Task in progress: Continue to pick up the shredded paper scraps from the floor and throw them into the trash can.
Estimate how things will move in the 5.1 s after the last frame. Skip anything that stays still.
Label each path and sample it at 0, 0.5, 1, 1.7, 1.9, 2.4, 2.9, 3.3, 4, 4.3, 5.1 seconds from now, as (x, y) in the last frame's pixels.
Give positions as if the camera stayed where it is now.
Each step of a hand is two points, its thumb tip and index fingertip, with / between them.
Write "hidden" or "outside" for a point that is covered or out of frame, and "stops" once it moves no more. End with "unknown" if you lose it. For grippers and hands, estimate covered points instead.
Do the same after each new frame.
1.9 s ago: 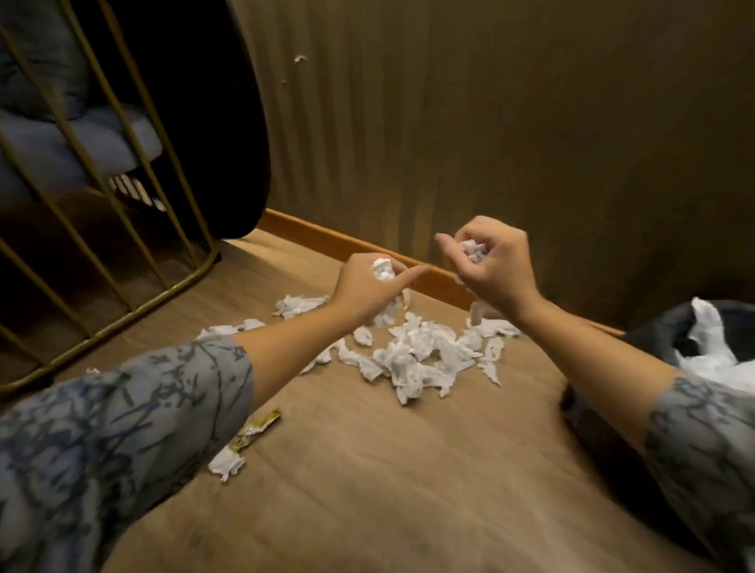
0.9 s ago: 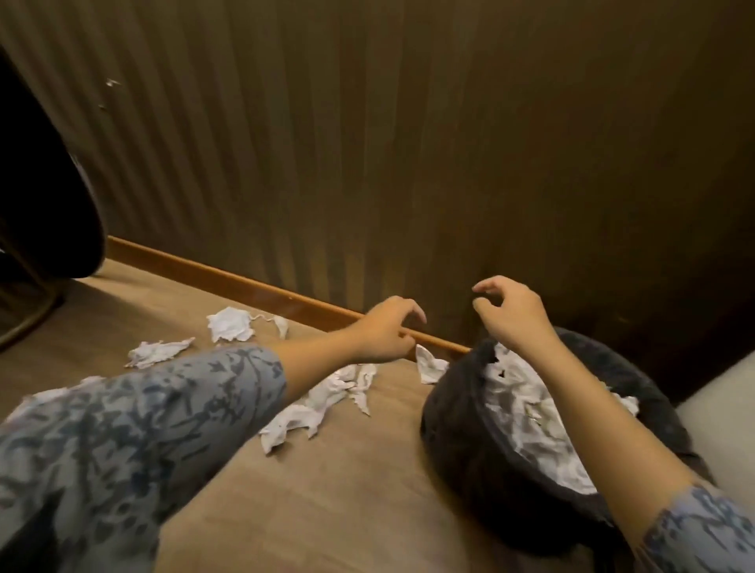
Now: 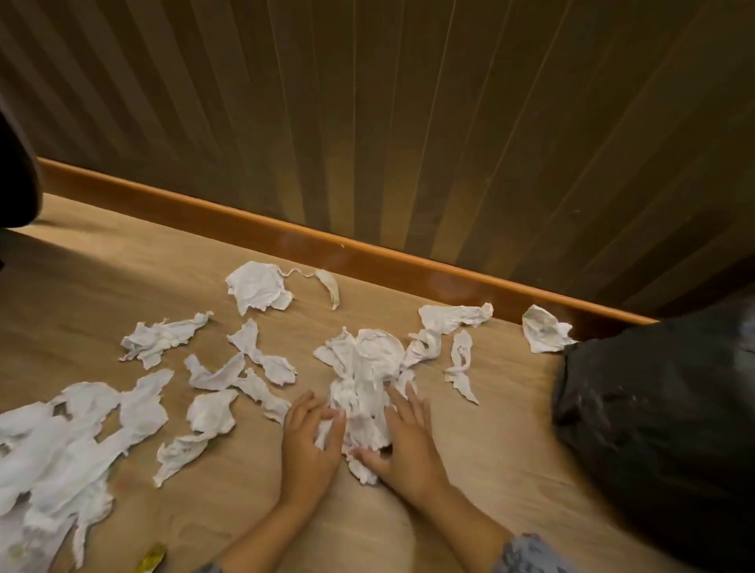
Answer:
white paper bunch with long strip: (362, 419) (367, 411) (330, 441) (352, 421) (349, 435) (425, 287) outside outside hidden hidden hidden
crumpled white paper clump: (368, 352) (368, 352) (368, 352) (368, 352) (368, 352) (368, 352) (368, 352) (368, 352) (368, 352) (368, 352) (423, 343)
left hand: (344, 415)/(341, 419) (331, 411)/(352, 395) (303, 454)/(298, 450) (346, 457)/(327, 459) (325, 468)/(318, 465) (444, 307)/(441, 292) outside outside (545, 253)/(555, 238) (394, 316)/(376, 311) (442, 349)/(428, 351)
right hand: (351, 450)/(374, 395) (456, 426)/(446, 422) (440, 463)/(436, 458) (429, 469)/(460, 474) (402, 523)/(432, 500) (549, 343)/(570, 351) outside outside outside (488, 330)/(519, 314) (535, 341)/(547, 322)

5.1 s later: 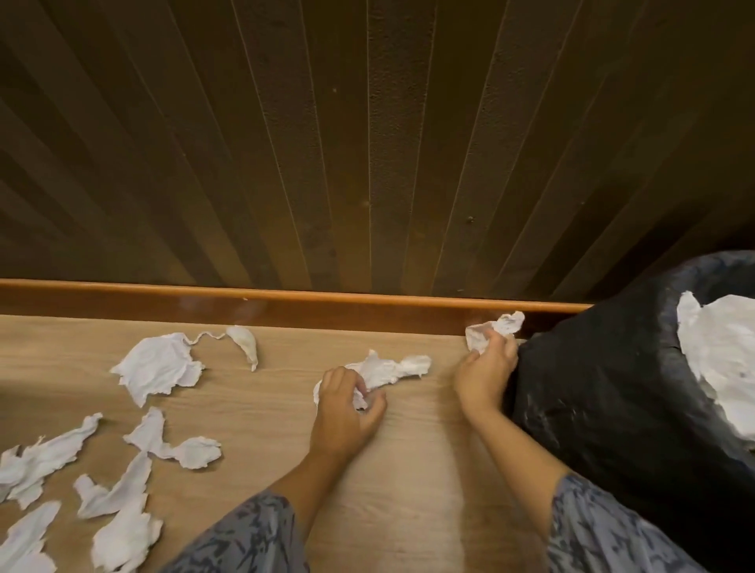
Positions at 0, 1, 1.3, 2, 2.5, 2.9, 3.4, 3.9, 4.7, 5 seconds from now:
crumpled white paper clump: (368, 376) (456, 307) (600, 261) outside hidden hidden hidden hidden hidden hidden
small crumpled white paper: (492, 331) (527, 298) outside outside hidden hidden hidden hidden hidden hidden
large torn white tissue: (26, 541) (26, 541) (26, 541) (26, 541) (26, 541) (26, 541) (26, 541) (26, 541) outside outside
yellow wrapper: outside outside outside outside outside outside outside outside outside (243, 564)
left hand: (378, 388)/(363, 394) (439, 233)/(435, 269) (600, 223)/(567, 211) outside/(750, 386) (611, 300)/(664, 262) (84, 503)/(110, 456) outside outside outside outside
right hand: (475, 353)/(484, 329) (595, 208)/(534, 269) outside outside (711, 280)/(691, 226) (63, 486)/(156, 523) outside outside outside outside

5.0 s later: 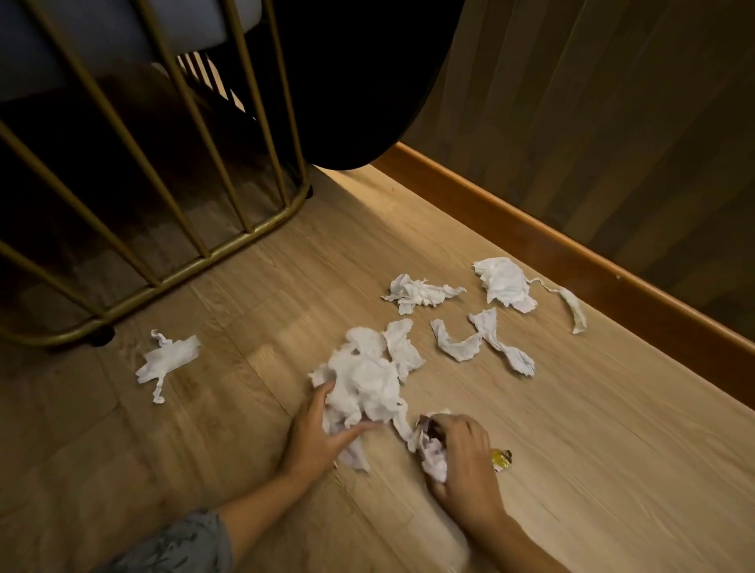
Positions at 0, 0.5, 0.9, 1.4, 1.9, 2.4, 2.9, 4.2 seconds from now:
large torn white tissue: (363, 384) (330, 406) (320, 445) (371, 396) (613, 265) outside outside hidden
stained tissue wad: (432, 449) (375, 413) (397, 436) (432, 420) (691, 277) outside outside hidden
yellow wrapper: (500, 458) (444, 430) (476, 477) hidden hidden hidden outside hidden
left hand: (373, 423)/(345, 383) (302, 398)/(296, 369) (338, 433)/(313, 442) (403, 388)/(392, 397) (583, 278)/(607, 265) outside outside (265, 359)/(263, 349)
right hand: (426, 465)/(428, 427) (339, 433)/(365, 394) (389, 460)/(409, 428) (431, 421)/(441, 424) (701, 285)/(711, 289) unknown

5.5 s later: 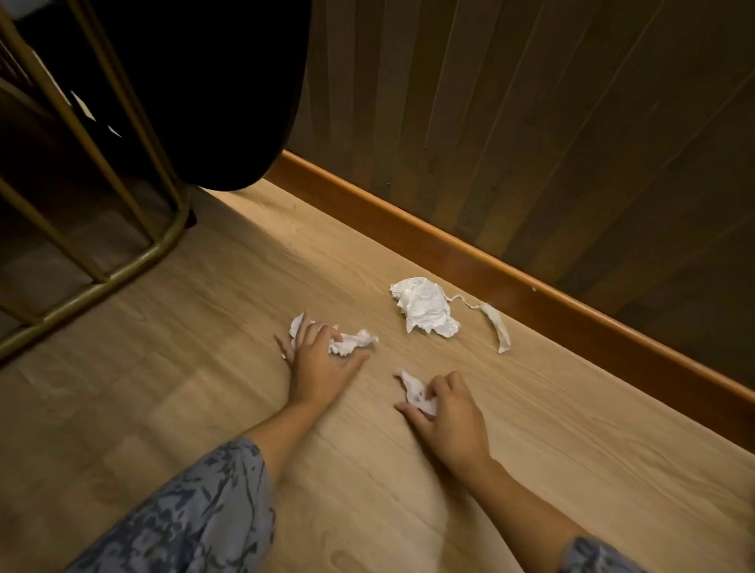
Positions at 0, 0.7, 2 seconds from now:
ragged white paper scrap: (350, 341) (418, 294) hidden
curved white paper scrap: (414, 390) (489, 374) outside
white tissue with thin tail: (425, 305) (444, 316) outside
left hand: (364, 349)/(341, 348) (430, 339)/(433, 321) unknown
right hand: (400, 403)/(424, 402) (488, 358)/(480, 342) outside

